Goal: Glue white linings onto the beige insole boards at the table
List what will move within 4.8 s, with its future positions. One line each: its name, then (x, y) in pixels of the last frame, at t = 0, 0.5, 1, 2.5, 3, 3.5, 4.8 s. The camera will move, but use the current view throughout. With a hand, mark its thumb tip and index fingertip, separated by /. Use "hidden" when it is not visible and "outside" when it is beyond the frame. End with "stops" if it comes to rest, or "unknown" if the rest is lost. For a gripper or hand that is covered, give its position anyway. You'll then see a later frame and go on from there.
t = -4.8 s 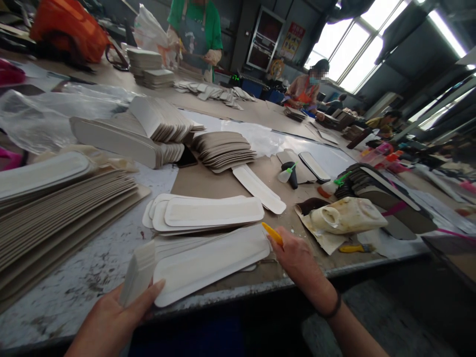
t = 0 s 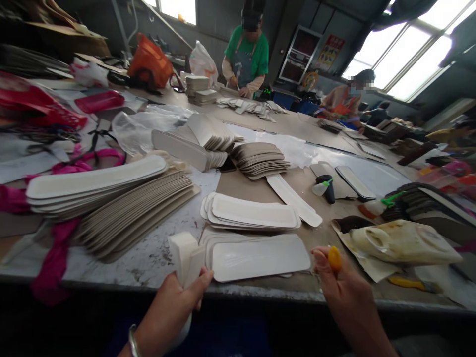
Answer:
yellow-handled glue brush: (334, 261) (242, 272) (249, 272) (257, 259) (236, 244) (234, 246) (291, 247)
stack of white linings: (186, 263) (200, 286) (205, 286) hidden (213, 323) (214, 318) hidden
single white lining strip: hidden hidden hidden (277, 302) (256, 272) (255, 274) (248, 261)
left hand: (214, 270)/(205, 284) (229, 297)/(229, 319) (242, 296)/(238, 298) unknown
right hand: (311, 252)/(308, 256) (222, 280)/(228, 299) (223, 280)/(233, 287) (249, 268)/(256, 277) (232, 255)/(241, 259) (231, 255)/(237, 259) (290, 253)/(294, 255)

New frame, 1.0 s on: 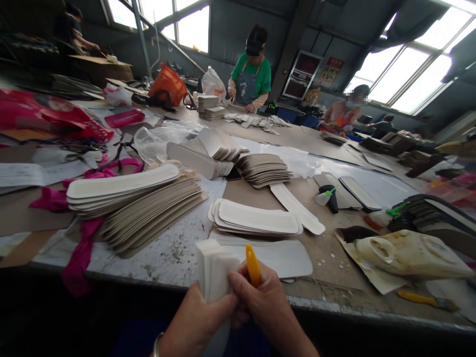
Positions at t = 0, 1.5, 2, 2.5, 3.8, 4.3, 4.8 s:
yellow-handled glue brush: (254, 268) (261, 259) (242, 246) (239, 249) (295, 253) (291, 252) (330, 267)
stack of white linings: (214, 278) hidden (219, 318) (220, 314) hidden hidden (221, 300)
single white lining strip: hidden (279, 301) (260, 274) (259, 277) (252, 266) (251, 266) (260, 263)
right hand: (230, 272)/(238, 282) (253, 268)/(260, 277) (238, 256)/(246, 261) (237, 257)/(242, 262) (294, 260)/(298, 262) (295, 260)/(299, 262) (318, 263)/(314, 268)

